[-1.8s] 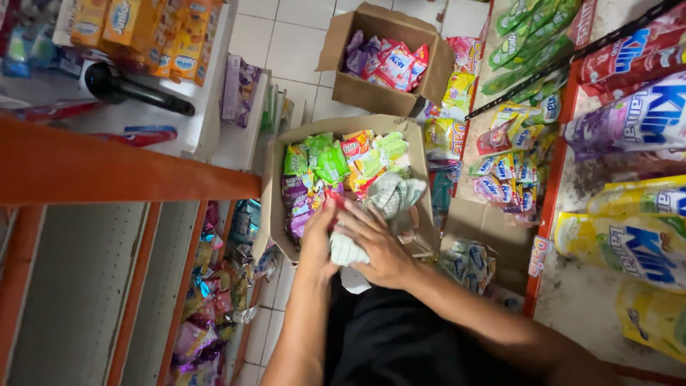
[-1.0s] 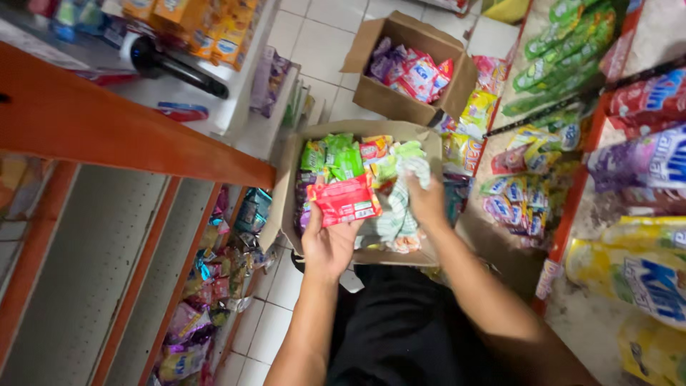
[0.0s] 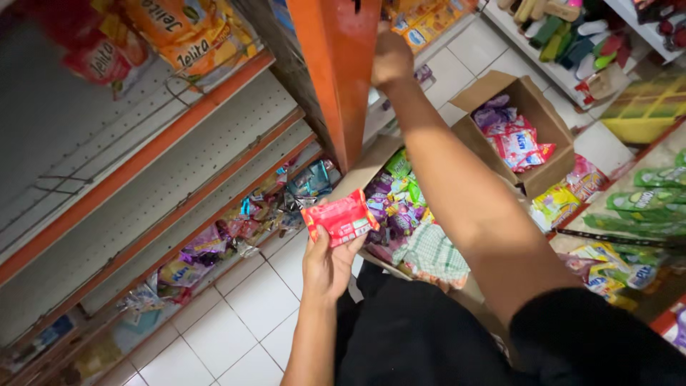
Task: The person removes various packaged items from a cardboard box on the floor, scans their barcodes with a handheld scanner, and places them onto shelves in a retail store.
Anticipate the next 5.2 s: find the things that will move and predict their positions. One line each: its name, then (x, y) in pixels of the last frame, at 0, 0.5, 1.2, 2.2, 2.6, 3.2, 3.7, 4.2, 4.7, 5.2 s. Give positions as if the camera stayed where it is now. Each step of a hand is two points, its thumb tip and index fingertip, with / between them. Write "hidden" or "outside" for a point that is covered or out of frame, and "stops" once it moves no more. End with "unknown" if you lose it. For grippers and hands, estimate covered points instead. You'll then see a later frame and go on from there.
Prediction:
black handheld barcode scanner: (394, 129) (435, 225) (427, 236) (422, 102) hidden hidden hidden hidden hidden hidden
red Jelita soap packet: (340, 219) (374, 198) (377, 204) (350, 215) (300, 255) (230, 258) (193, 233) (37, 79) (79, 55) (61, 62)
left hand: (319, 226)/(327, 201) (354, 204)/(357, 179) (373, 213)/(364, 186) (346, 221)/(344, 207) (289, 256)/(285, 243) (192, 271)/(253, 224) (174, 232)/(230, 211) (53, 100)/(20, 73) (119, 69)/(68, 50) (87, 134)/(64, 133)
right hand: (351, 46)/(366, 38) (436, 262)/(442, 235) (426, 275)/(434, 251) (422, 135)/(435, 117) (350, 49)/(362, 28) (348, 20)/outside (235, 222)/(227, 165) (97, 78)/(82, 30) (98, 77)/(99, 49) (261, 206)/(262, 199)

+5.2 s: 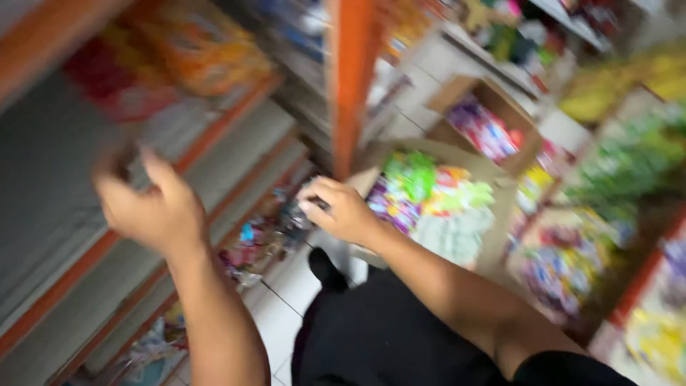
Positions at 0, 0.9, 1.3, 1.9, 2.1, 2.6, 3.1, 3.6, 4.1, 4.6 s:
green and white checked cloth: (450, 234) (450, 234) (450, 234) (444, 237) (459, 238) (450, 246) (509, 255) (519, 203) (490, 221) (592, 184)
red Jelita soap packet: hidden (446, 193) (447, 201) (445, 219) (447, 222) (474, 274) (485, 253) (464, 242) (443, 230) (377, 221)
left hand: (159, 158)/(138, 161) (448, 212)/(448, 197) (443, 218)/(441, 218) (429, 220)/(428, 221) (441, 230)/(437, 233) (466, 273)/(462, 275) (460, 245)/(456, 239) (452, 230)/(461, 239) (413, 219)/(433, 220) (351, 215)/(369, 221)
right hand: (310, 210)/(309, 203) (445, 259)/(450, 257) (484, 260)/(484, 261) (465, 232)/(475, 229) (472, 249)/(476, 242) (487, 236)/(472, 237) (499, 260)/(506, 248) (473, 242)/(477, 216) (463, 217)/(472, 216) (393, 107)/(395, 106)

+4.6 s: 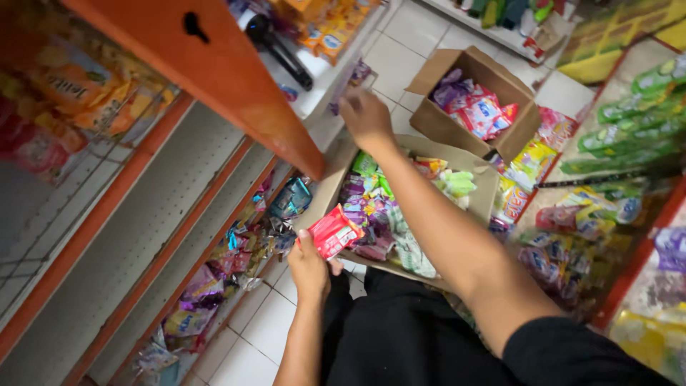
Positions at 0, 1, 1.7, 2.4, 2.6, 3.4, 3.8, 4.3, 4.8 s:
black handheld barcode scanner: (275, 48) (416, 179) (413, 219) (443, 172) (446, 173) (421, 208) (341, 82) (290, 41) (292, 54)
red Jelita soap packet: (333, 232) (341, 195) (375, 185) (389, 193) (389, 192) (368, 179) (342, 208) (303, 251) (266, 264)
left hand: (302, 229)/(326, 232) (313, 193)/(331, 198) (351, 181)/(368, 189) (395, 208)/(397, 199) (397, 210)/(399, 201) (377, 193)/(373, 179) (340, 209)/(341, 203) (277, 246)/(289, 239) (241, 244)/(274, 244)
right hand: (344, 104)/(348, 102) (416, 211)/(419, 201) (415, 251)/(422, 228) (418, 200)/(426, 193) (424, 200)/(432, 194) (418, 238)/(424, 217) (353, 111)/(358, 98) (276, 52)/(288, 41) (269, 50)/(278, 35)

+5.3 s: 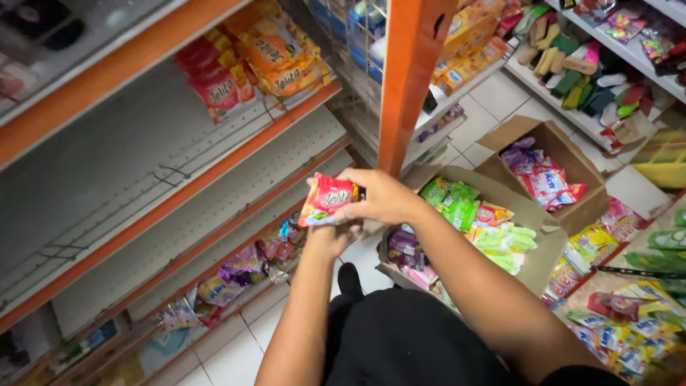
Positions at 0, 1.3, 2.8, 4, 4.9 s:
green and white checked cloth: hidden hidden (553, 318) (565, 311) (482, 337)
red Jelita soap packet: (329, 200) (201, 91) hidden hidden hidden
red Jelita soap packet: (491, 214) (491, 214) (491, 214) (476, 256) (450, 309)
left hand: (308, 177)/(345, 192) (219, 98)/(184, 81) (470, 285)/(473, 265) (483, 267)/(487, 248) (462, 327)/(473, 309)
right hand: (337, 217)/(331, 187) (215, 101)/(225, 94) (528, 380)/(521, 374) (524, 365)/(516, 355) (469, 306)/(470, 303)

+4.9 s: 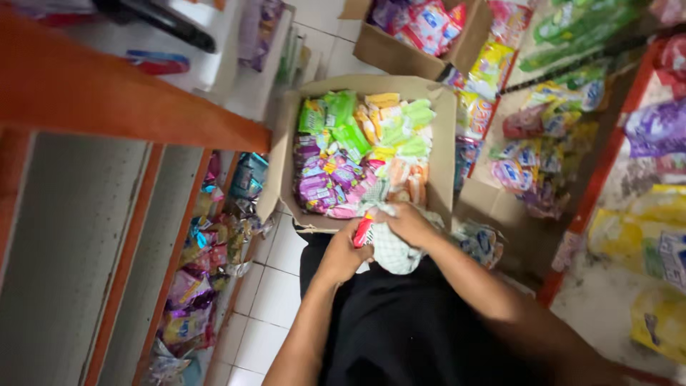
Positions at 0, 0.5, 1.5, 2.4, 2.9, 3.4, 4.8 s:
black handheld barcode scanner: (159, 16) (159, 16) (159, 16) (159, 16) (191, 24) hidden (358, 207)
green and white checked cloth: (397, 241) (366, 200) (351, 203) (368, 202) (364, 172) stops
red Jelita soap packet: (364, 229) (341, 206) (323, 211) (251, 228) (257, 226) (214, 287) (309, 216)
left hand: (372, 250)/(374, 224) (324, 224)/(332, 219) (327, 219)/(332, 204) (204, 242)/(246, 211) (222, 244)/(245, 224) (152, 309)/(182, 274) (271, 203)/(286, 212)
right hand: (375, 217)/(380, 207) (358, 231)/(360, 210) (337, 205)/(336, 199) (364, 205)/(362, 197) (172, 51)/(169, 25) (134, 35)/(127, 6) (371, 246)/(350, 219)

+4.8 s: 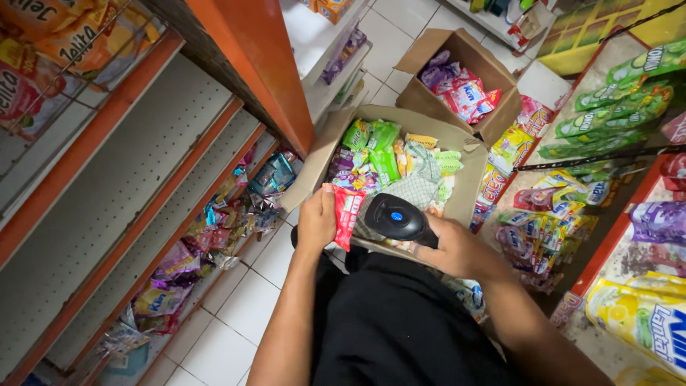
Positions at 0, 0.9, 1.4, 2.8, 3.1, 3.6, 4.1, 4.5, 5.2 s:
black handheld barcode scanner: (399, 220) (326, 54) hidden hidden hidden hidden (289, 9) stops
green and white checked cloth: (416, 184) (416, 184) (416, 184) (416, 184) (416, 184) (416, 184) (416, 184) (411, 197) (466, 164)
red Jelita soap packet: (345, 216) (308, 241) (226, 292) (5, 152) outside outside hidden hidden hidden
left hand: (330, 186)/(334, 201) (276, 215)/(300, 217) (174, 306)/(213, 249) outside outside (6, 124)/(5, 122) outside (361, 239)/(355, 234) (381, 193)/(374, 202)
right hand: (413, 250)/(401, 221) (341, 85)/(343, 57) (262, 20)/(266, 13) (29, 156)/(18, 104) outside outside (373, 209)/(369, 209) (370, 232)/(373, 218) (436, 224)/(437, 224)

